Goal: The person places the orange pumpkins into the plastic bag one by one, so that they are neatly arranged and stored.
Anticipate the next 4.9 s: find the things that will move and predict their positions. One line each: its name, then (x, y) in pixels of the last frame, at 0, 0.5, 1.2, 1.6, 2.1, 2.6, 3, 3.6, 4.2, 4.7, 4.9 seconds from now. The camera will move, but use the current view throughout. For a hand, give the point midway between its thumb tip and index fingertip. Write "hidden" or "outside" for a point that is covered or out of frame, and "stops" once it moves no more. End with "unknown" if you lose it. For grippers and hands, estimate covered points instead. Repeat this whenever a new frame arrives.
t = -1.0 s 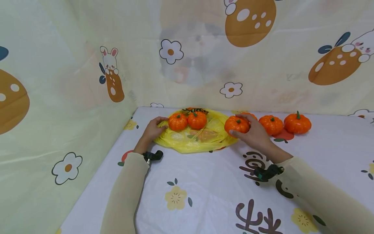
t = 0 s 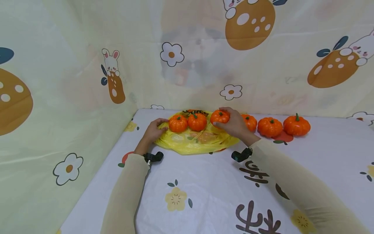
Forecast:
right hand: (223, 116) (220, 116) (220, 117) (218, 118) (219, 117) (223, 117) (230, 117) (276, 109) (304, 112) (307, 121) (304, 121)

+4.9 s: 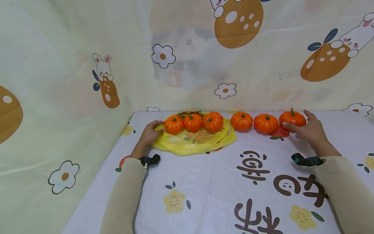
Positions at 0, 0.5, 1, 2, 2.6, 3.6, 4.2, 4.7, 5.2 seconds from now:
small orange pumpkin: (292, 120) (292, 119) (292, 119) (293, 117) (289, 114) (281, 108) (266, 111) (257, 116) (251, 119)
right hand: (300, 116) (295, 115) (295, 116) (297, 113) (293, 110) (284, 104) (268, 107) (259, 113) (253, 116)

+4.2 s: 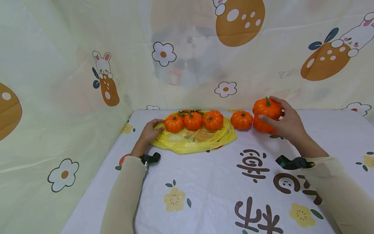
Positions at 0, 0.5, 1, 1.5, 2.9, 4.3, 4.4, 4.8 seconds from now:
small orange pumpkin: (267, 110) (258, 115) (253, 118) (242, 123) (211, 134) (174, 134) (173, 134) (172, 136)
right hand: (269, 106) (259, 112) (253, 115) (244, 122) (213, 132) (176, 132) stops

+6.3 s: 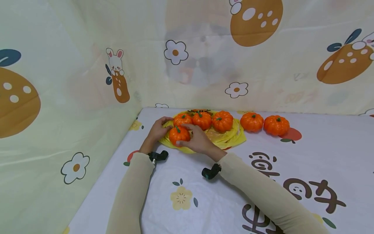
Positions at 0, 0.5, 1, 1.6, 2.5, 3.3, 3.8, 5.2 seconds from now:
small orange pumpkin: (276, 125) (276, 125) (276, 125) (276, 125) (278, 124) (278, 124) (278, 123) (273, 117)
right hand: (186, 133) (214, 126) (255, 108) (287, 114) (280, 120) (281, 119) (281, 119) (275, 112)

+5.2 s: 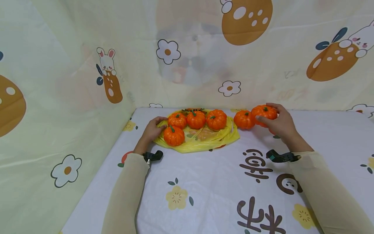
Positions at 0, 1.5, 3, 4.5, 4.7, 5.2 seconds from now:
small orange pumpkin: (264, 115) (240, 118) (201, 130) (195, 132) stops
right hand: (267, 110) (242, 113) (203, 126) (198, 129) stops

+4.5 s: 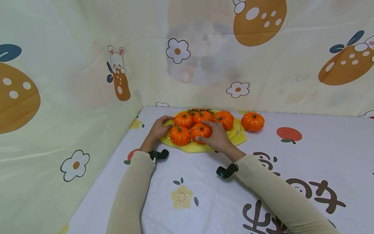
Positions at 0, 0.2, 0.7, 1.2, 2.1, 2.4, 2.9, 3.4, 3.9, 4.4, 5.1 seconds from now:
right hand: (205, 130) (205, 130) (205, 130) (206, 130) (255, 112) (259, 116) (258, 120) (259, 119) (260, 119) (261, 119) (256, 120)

